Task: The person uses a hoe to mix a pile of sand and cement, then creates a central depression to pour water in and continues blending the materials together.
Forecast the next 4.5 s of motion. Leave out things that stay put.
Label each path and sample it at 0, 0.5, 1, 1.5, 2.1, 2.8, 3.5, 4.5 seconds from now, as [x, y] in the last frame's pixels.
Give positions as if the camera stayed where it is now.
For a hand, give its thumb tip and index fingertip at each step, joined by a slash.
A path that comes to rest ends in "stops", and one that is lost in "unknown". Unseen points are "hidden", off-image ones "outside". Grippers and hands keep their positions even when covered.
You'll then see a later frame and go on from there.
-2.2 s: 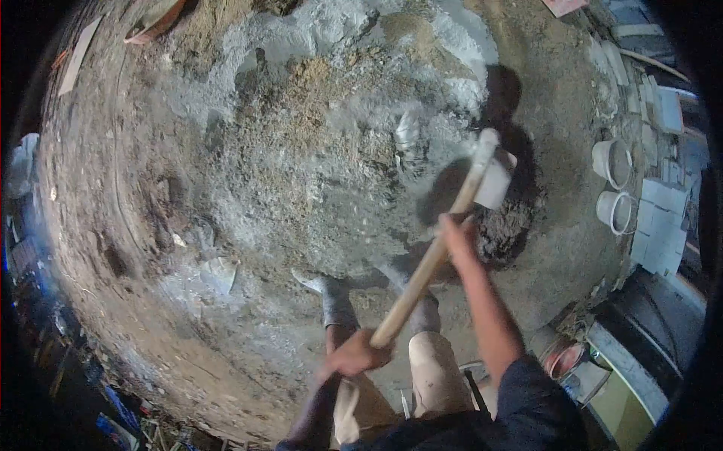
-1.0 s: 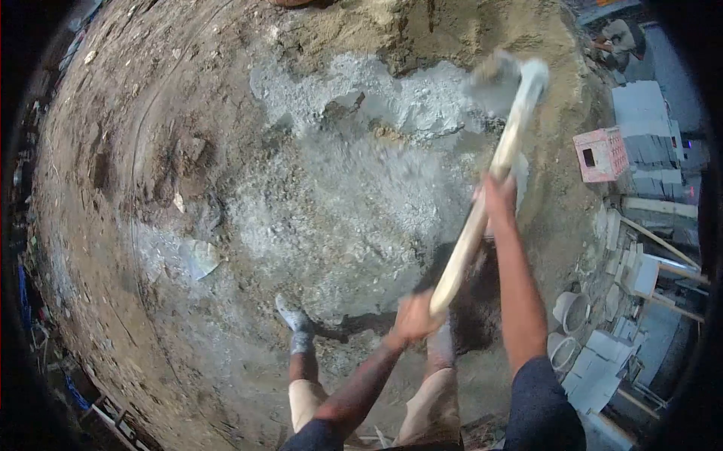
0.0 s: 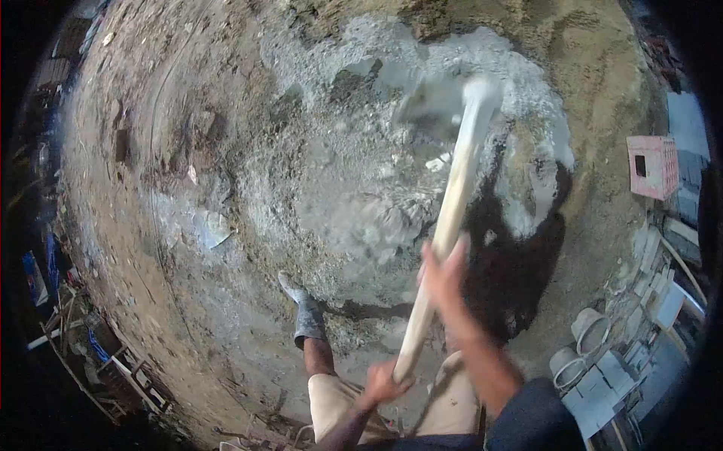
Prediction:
hoe with wooden handle: [455, 201] [442, 170] [442, 220] [383, 149] [408, 101] [425, 211] [463, 164] [503, 156]
left hand: [412, 379]/[406, 360] [442, 256]/[432, 248] [416, 396]/[410, 381] [400, 236]/[396, 234] [421, 291]/[416, 278] [427, 386]/[421, 369] [460, 251]/[450, 243] [495, 231]/[485, 226]
right hand: [427, 242]/[450, 234] [431, 131]/[443, 133] [406, 278]/[434, 260] [379, 123]/[397, 108] [391, 131]/[421, 108] [403, 264]/[427, 243] [458, 130]/[469, 129] [497, 130]/[514, 123]

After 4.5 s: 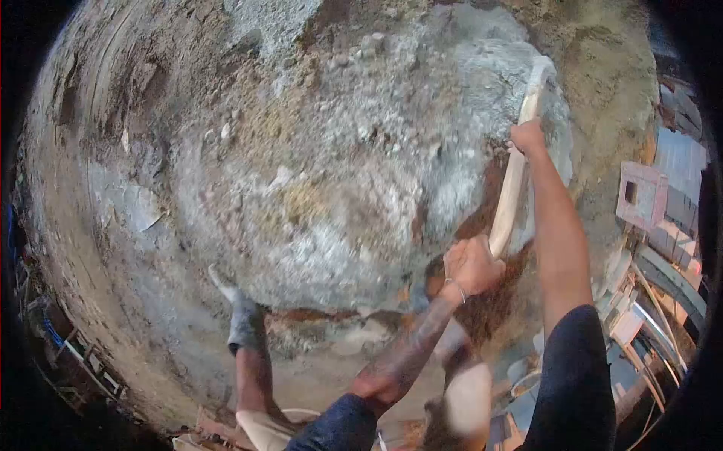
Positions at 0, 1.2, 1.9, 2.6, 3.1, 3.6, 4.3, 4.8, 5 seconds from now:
hoe with wooden handle: [519, 160] [470, 150] [464, 283] [295, 279] [258, 67] [339, 302] [224, 157] [351, 229] [282, 9]
left hand: [500, 261]/[485, 250] [419, 287]/[414, 287] outside/[380, 443] outside/[284, 442] [301, 206]/[290, 207] [347, 450]/[336, 445] [289, 326]/[271, 318] [380, 436]/[367, 425] [347, 238]/[330, 231]
right hand: [510, 125]/[529, 121] [440, 161]/[471, 141] [418, 323]/[458, 291] [271, 314]/[297, 287] [274, 95]/[308, 54] [325, 403]/[348, 381] [248, 211]/[276, 205] [343, 381]/[383, 348] [301, 73]/[345, 67]

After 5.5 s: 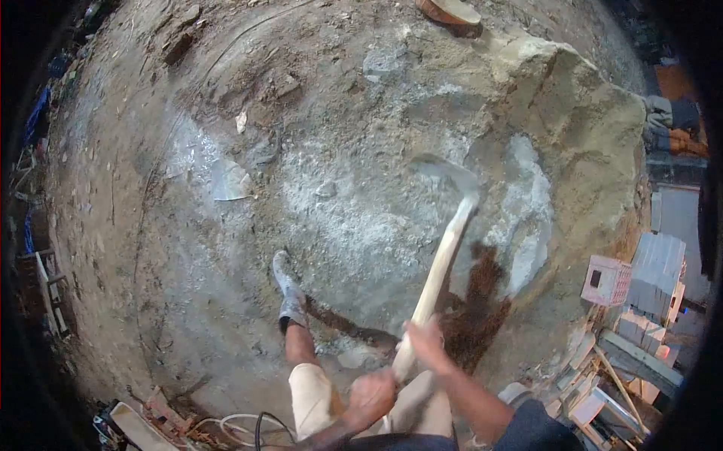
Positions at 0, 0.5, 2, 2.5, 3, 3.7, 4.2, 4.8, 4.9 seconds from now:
hoe with wooden handle: [441, 265] [445, 325] [467, 307] [556, 242] [506, 278] [554, 212] [507, 257] [545, 186] [535, 190]
left hand: [392, 384]/[388, 379] [329, 440]/[326, 425] [352, 399]/[351, 388] [522, 288]/[519, 279] [448, 352]/[441, 340] [526, 253]/[524, 252] [459, 316]/[456, 313] [518, 229]/[516, 229] [515, 231]/[513, 232]
right hand: [409, 318]/[424, 312] [409, 346]/[406, 349] [449, 315]/[451, 315] [558, 231]/[558, 235] [493, 278]/[498, 282] [545, 212]/[552, 218] [485, 265]/[497, 267] [531, 193]/[537, 194] [521, 196]/[531, 197]

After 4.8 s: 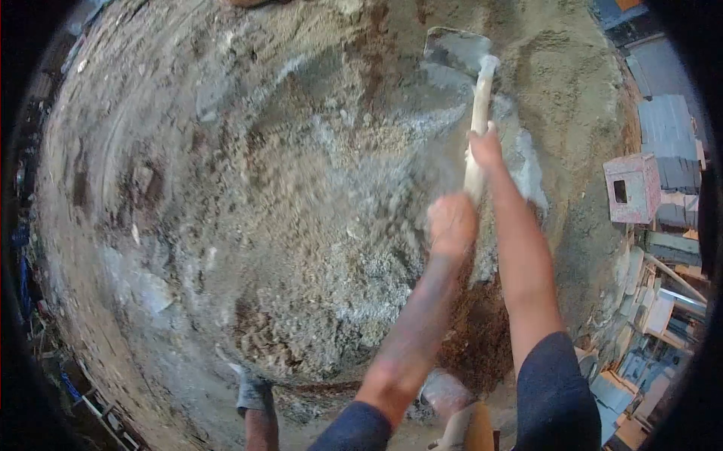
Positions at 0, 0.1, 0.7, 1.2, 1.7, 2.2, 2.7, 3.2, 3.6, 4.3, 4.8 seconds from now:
hoe with wooden handle: [480, 115] [471, 129] [359, 367] [515, 145] [455, 290] [538, 339] [508, 318] [405, 391] [559, 329] [432, 390] [486, 395]
left hand: [458, 220]/[456, 219] [455, 225]/[453, 226] outside [501, 252]/[494, 240] [370, 440]/[363, 432] outside [456, 384]/[449, 373] outside [489, 433]/[480, 425] outside outside
right hand: [466, 137]/[482, 132] [459, 147]/[478, 138] [297, 432]/[334, 420] [501, 158]/[504, 162] [428, 297]/[431, 297] [498, 364]/[510, 359] [508, 290]/[509, 293] [342, 432]/[367, 415] [538, 331]/[544, 329] [421, 378]/[448, 369] [456, 418]/[493, 395]

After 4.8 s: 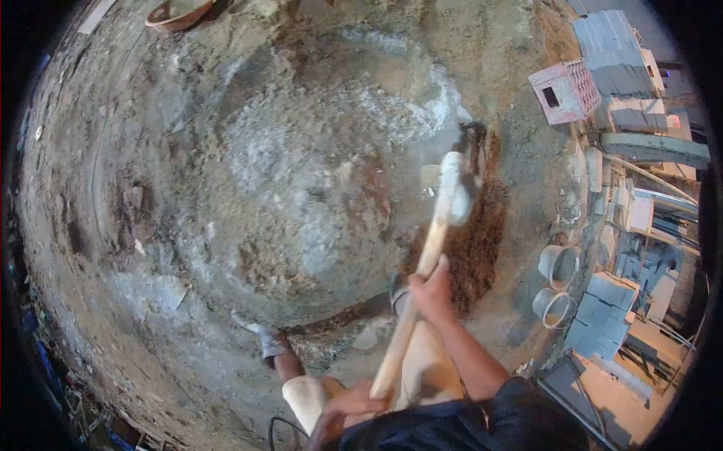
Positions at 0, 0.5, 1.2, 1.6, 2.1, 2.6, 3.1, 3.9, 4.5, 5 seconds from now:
hoe with wooden handle: [430, 250] [454, 208] [347, 310] [454, 248] [358, 315] [383, 340] [376, 288] [412, 154] [473, 141] [420, 174]
left hand: [390, 405]/[389, 397] [447, 258]/[445, 264] outside/[287, 446] [437, 330]/[434, 331] [315, 420]/[313, 413] [324, 434]/[322, 420] [326, 409]/[319, 397] [403, 229]/[392, 223] [440, 248]/[431, 238] [396, 270]/[385, 262]
right hand: [415, 276]/[442, 256] [453, 200]/[457, 202] [324, 340]/[347, 322] [448, 247]/[454, 247] [354, 317]/[359, 315] [355, 351]/[362, 352] [346, 317]/[347, 321] [406, 139]/[414, 139] [462, 141]/[478, 142] [412, 169]/[415, 171]

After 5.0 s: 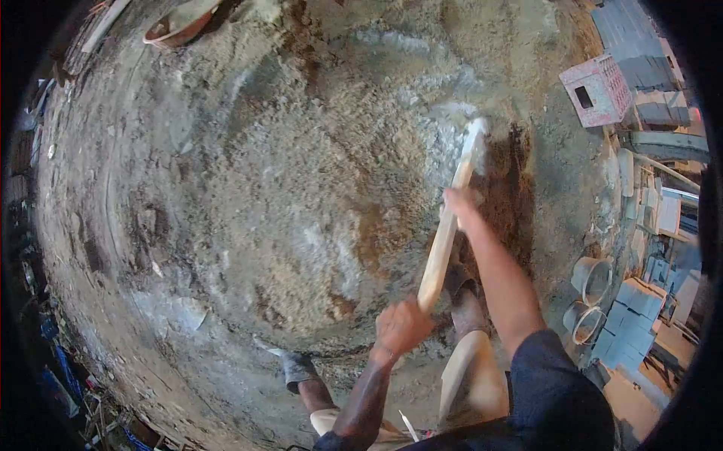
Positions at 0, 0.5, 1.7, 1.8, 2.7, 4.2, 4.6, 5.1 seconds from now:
hoe with wooden handle: [454, 203] [472, 178] [544, 172] [529, 166] [522, 229] [426, 214] [304, 412] outside
left hand: [425, 320]/[413, 310] [432, 347]/[415, 339] [504, 286]/[493, 273] [512, 249]/[500, 240] [474, 381]/[467, 373] [424, 325]/[428, 324] outside unknown
right hand: [445, 193]/[447, 194] [460, 195]/[463, 186] [529, 174]/[545, 171] [519, 160]/[528, 160] [507, 248]/[524, 238] [424, 214]/[432, 210] [329, 361]/[336, 354] outside/[328, 446]

